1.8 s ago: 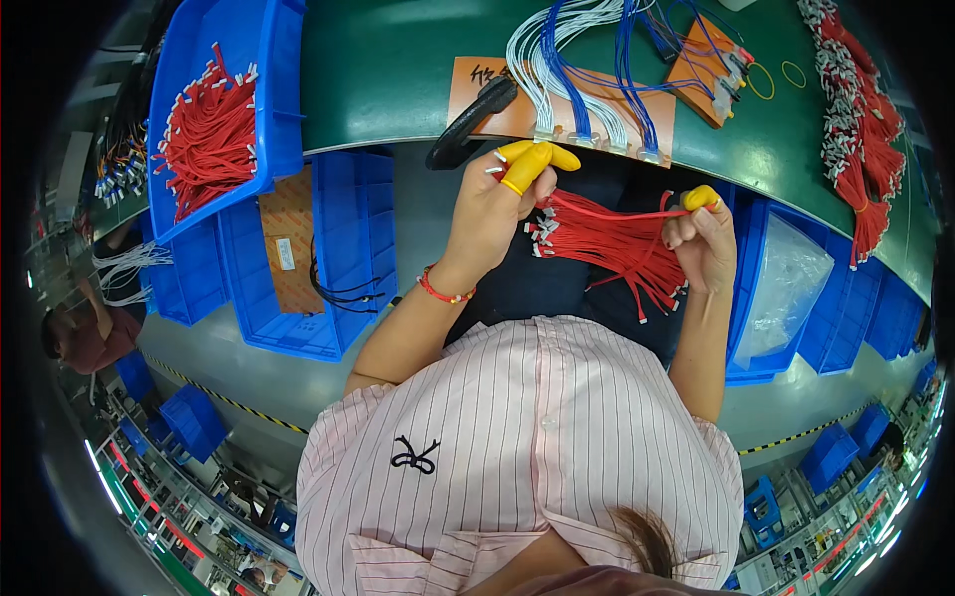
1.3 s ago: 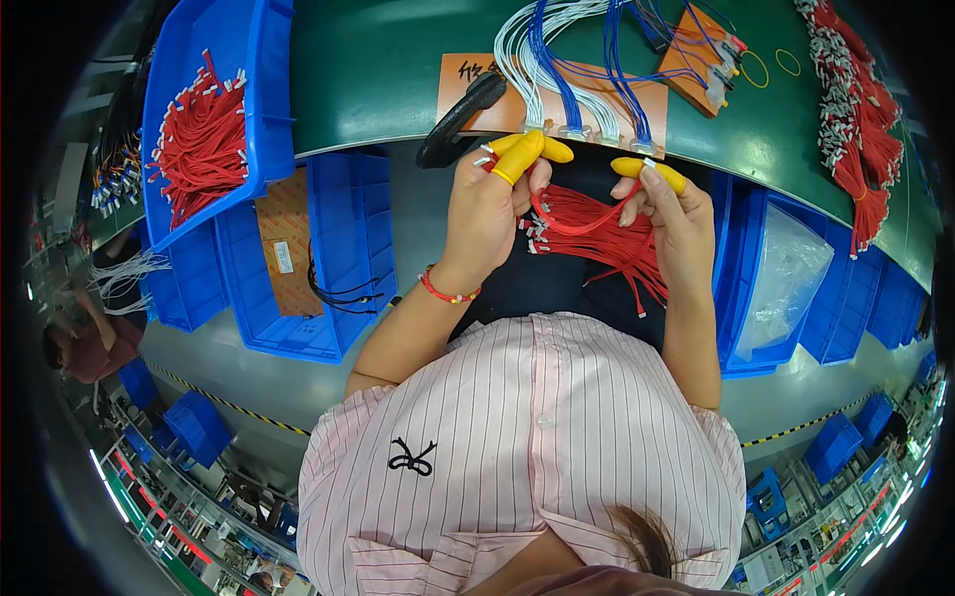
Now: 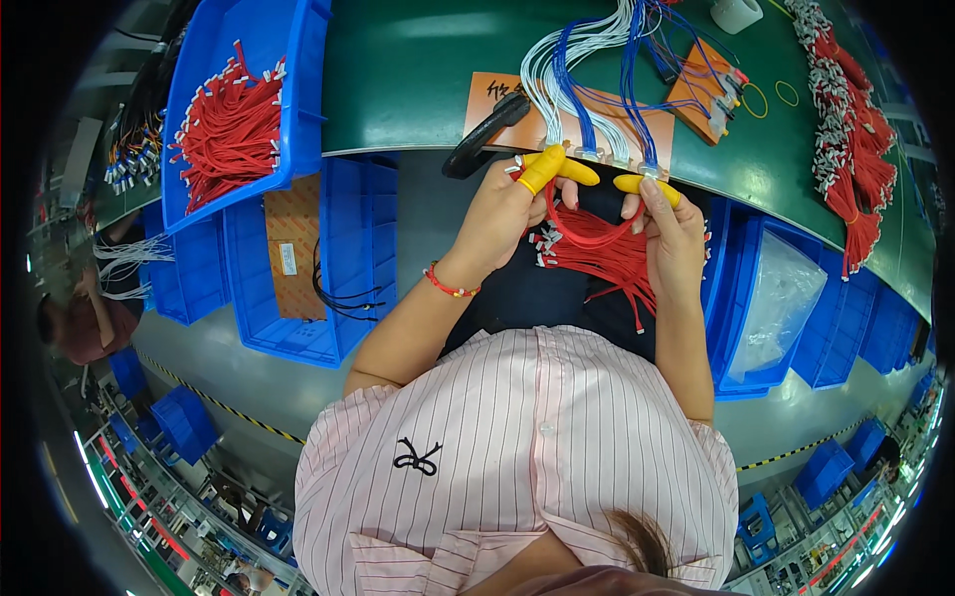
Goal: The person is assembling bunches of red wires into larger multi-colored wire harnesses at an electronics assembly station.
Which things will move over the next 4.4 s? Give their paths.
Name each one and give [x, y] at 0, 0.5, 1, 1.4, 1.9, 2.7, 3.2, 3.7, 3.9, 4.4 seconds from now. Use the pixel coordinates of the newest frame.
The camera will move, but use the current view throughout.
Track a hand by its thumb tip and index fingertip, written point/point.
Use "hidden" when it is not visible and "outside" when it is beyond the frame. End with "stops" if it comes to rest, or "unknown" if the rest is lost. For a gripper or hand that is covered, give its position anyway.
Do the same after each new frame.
small bunch of red wires with white connectors: [518, 167] [423, 194] [512, 212] [517, 208] [505, 179] [504, 172] [484, 191] [484, 190] [487, 187] [512, 171]
red wire with white connectors: [592, 241] [496, 205] hidden hidden hidden hidden hidden hidden hidden hidden
red wire with white connectors: hidden hidden [614, 227] [597, 215] [614, 227] [581, 239] [587, 221] [589, 226] [592, 227] [594, 242]
left hand: [550, 152]/[581, 178] [460, 172]/[490, 171] [549, 206]/[564, 179] [561, 195]/[578, 182] [543, 170]/[569, 179] [542, 162]/[564, 172] [521, 183]/[545, 186] [521, 182]/[545, 185] [523, 180]/[548, 182] [549, 169]/[572, 176]
right hand: [649, 183]/[625, 184] [606, 319]/[604, 302] [589, 214]/[580, 206] [582, 207]/[590, 191] [651, 239]/[645, 224] [642, 226]/[632, 199] [656, 191]/[646, 182] [662, 190]/[653, 183] [661, 187]/[652, 181] [645, 193]/[618, 190]

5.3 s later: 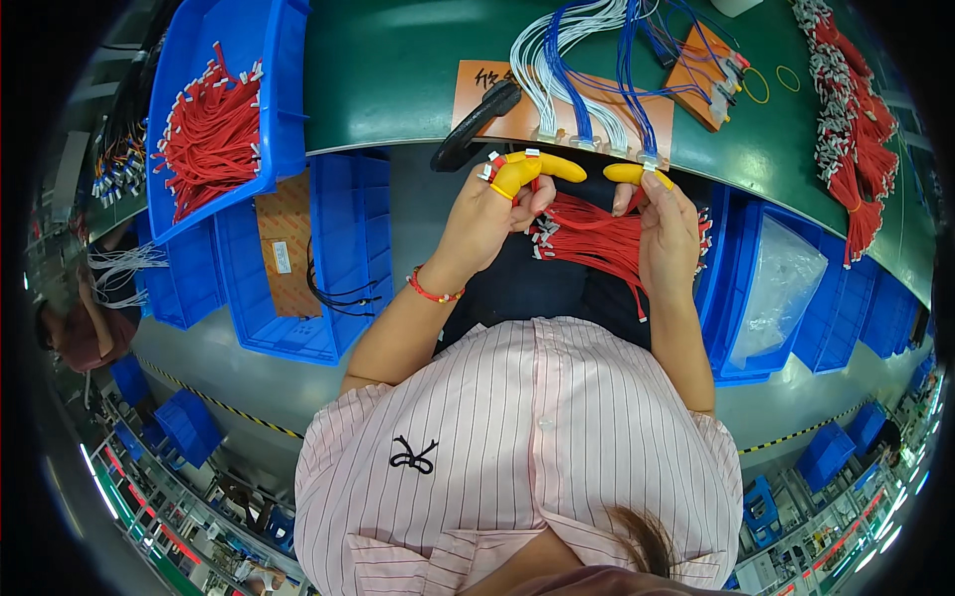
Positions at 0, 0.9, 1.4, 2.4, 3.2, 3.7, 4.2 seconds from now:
small bunch of red wires with white connectors: [494, 168] [501, 153] [506, 157] [505, 199] [497, 172] [493, 158] [489, 162]
red wire with white connectors: hidden hidden hidden [610, 213] [594, 216] [543, 236] [603, 208]
left hand: [530, 159]/[560, 181] [533, 144]/[566, 169] [540, 146]/[570, 168] [531, 197]/[543, 179] [540, 153]/[558, 161] [528, 154]/[561, 155] [521, 156]/[554, 158]
right hand: [654, 176]/[619, 176] [658, 173]/[619, 171] [651, 172]/[616, 170] [588, 202]/[592, 191] [666, 216]/[657, 202] [534, 270]/[540, 216] [675, 213]/[658, 196]

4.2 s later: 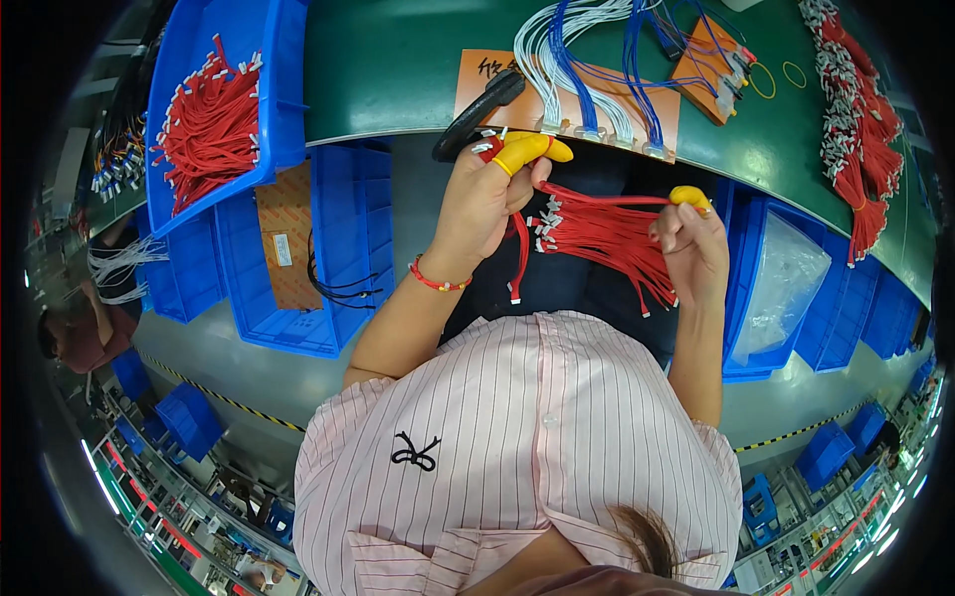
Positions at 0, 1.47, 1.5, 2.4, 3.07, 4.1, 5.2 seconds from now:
small bunch of red wires with white connectors: [492, 152] [519, 146] [519, 146] [493, 209] [500, 171] [489, 158] [517, 147]
red wire with white connectors: [607, 200] [597, 228] [596, 228] hidden hidden hidden hidden
red wire with white connectors: hidden hidden hidden [605, 205] [613, 201] [593, 225] [595, 221]
left hand: [525, 146]/[558, 149] [554, 133]/[584, 152] [554, 133]/[582, 153] [522, 195]/[530, 164] [540, 155]/[561, 161] [524, 146]/[549, 147] [556, 138]/[583, 158]
right hand: [680, 207]/[663, 189] [652, 162]/[627, 171] [653, 161]/[627, 171] [572, 183]/[569, 172] [682, 211]/[675, 198] [654, 168]/[639, 162] [655, 161]/[624, 163]

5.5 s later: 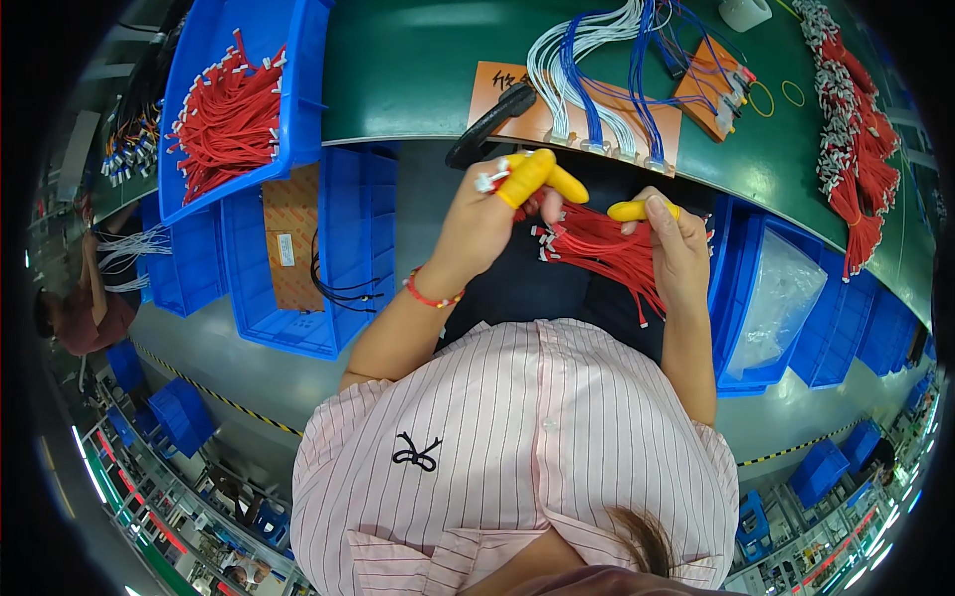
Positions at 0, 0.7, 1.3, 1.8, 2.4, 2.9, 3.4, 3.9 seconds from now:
small bunch of red wires with white connectors: [497, 180] [513, 213] [502, 178] [510, 163] [508, 159] [478, 184] [494, 174] [515, 157]
red wire with white connectors: hidden [599, 208] [606, 209] [591, 227] [593, 237] [595, 244] [596, 246] [591, 235]
left hand: [534, 157]/[563, 180] [552, 196]/[564, 170] [543, 164]/[562, 168] [544, 158]/[566, 166] [543, 151]/[571, 159] [515, 176]/[539, 178] [529, 164]/[558, 169] [553, 148]/[580, 162]
right hand: [648, 198]/[620, 207] [590, 203]/[589, 197] [674, 217]/[667, 202] [646, 214]/[639, 198] [656, 183]/[644, 178] [664, 181]/[651, 180] [669, 178]/[653, 174] [658, 184]/[634, 174]

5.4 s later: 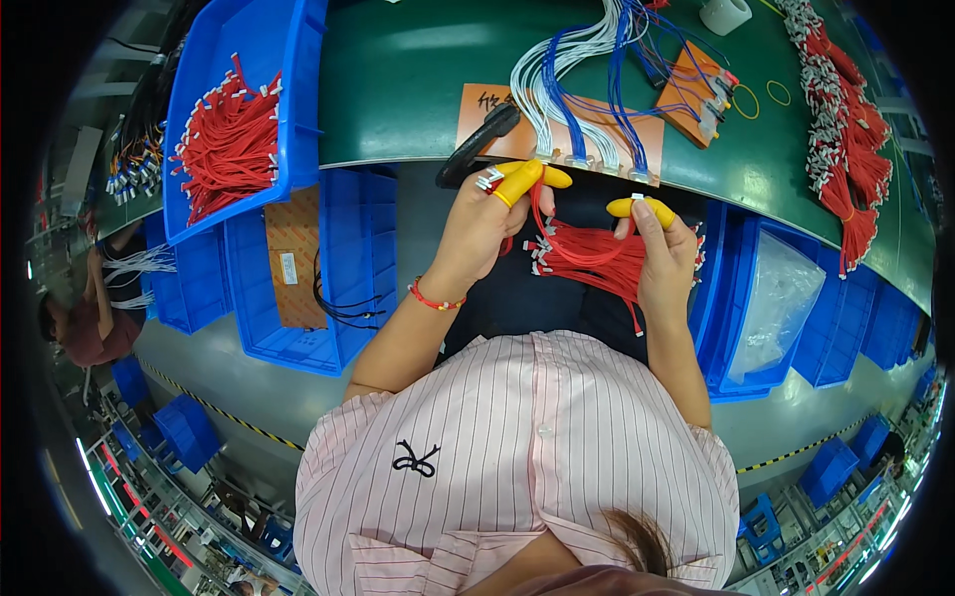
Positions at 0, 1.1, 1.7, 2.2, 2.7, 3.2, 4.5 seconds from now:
small bunch of red wires with white connectors: [494, 182] [493, 182] [497, 179] [419, 211] [477, 219] [515, 227] [492, 211]
red wire with white connectors: [582, 255] [582, 258] [579, 255] [543, 219] hidden hidden hidden
red wire with white connectors: hidden hidden hidden hidden hidden [599, 239] [578, 240]
left hand: [528, 169]/[557, 181] [527, 167]/[554, 180] [534, 165]/[561, 182] [463, 181]/[501, 182] [513, 216]/[522, 195] [562, 210]/[581, 188] [541, 205]/[559, 202]
right hand: [644, 202]/[620, 199] [651, 189]/[625, 183] [643, 192]/[615, 187] [613, 213]/[599, 215] [570, 247]/[575, 239] [579, 228]/[580, 211] [564, 251]/[556, 243]

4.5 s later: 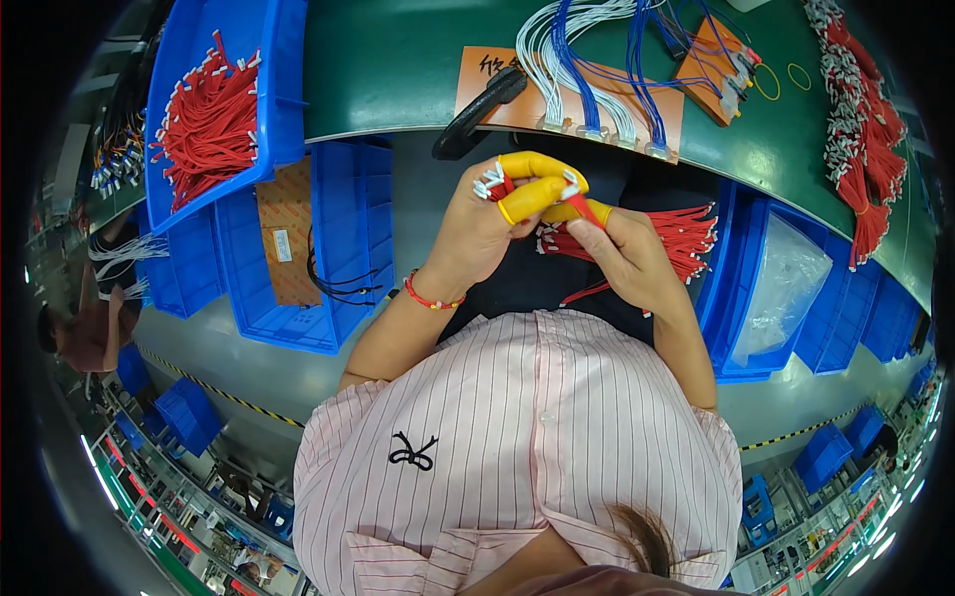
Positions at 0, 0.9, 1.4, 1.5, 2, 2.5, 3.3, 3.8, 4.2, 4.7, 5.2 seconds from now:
small bunch of red wires with white connectors: [495, 185] [491, 168] [500, 168] [500, 167] [504, 166] [476, 158] [513, 152] [524, 182] [511, 194] [502, 164] [506, 155]
red wire with white connectors: [589, 218] [609, 199] [607, 230] [600, 236] [595, 227] [595, 230] [596, 225] [541, 171] hidden hidden hidden
red wire with white connectors: hidden [714, 193] [722, 191] [712, 186] [702, 179] [701, 175] [697, 168] [599, 200] [590, 197] [613, 202] [586, 226]
left hand: [550, 179]/[569, 176] [539, 152]/[560, 154] [550, 147]/[568, 148] [549, 147]/[567, 148] [549, 142]/[569, 141] [514, 144]/[542, 151] [553, 138]/[581, 151] [570, 179]/[588, 152] [556, 180]/[580, 168] [539, 151]/[561, 163] [543, 140]/[569, 149]
right hand: [573, 229]/[564, 220] [669, 213]/[654, 197] [691, 217]/[671, 194] [679, 213]/[658, 194] [663, 175]/[647, 172] [666, 165]/[656, 173] [659, 164]/[634, 167] [599, 207]/[605, 201] [587, 208]/[591, 203] [681, 209]/[667, 193] [655, 196]/[633, 184]

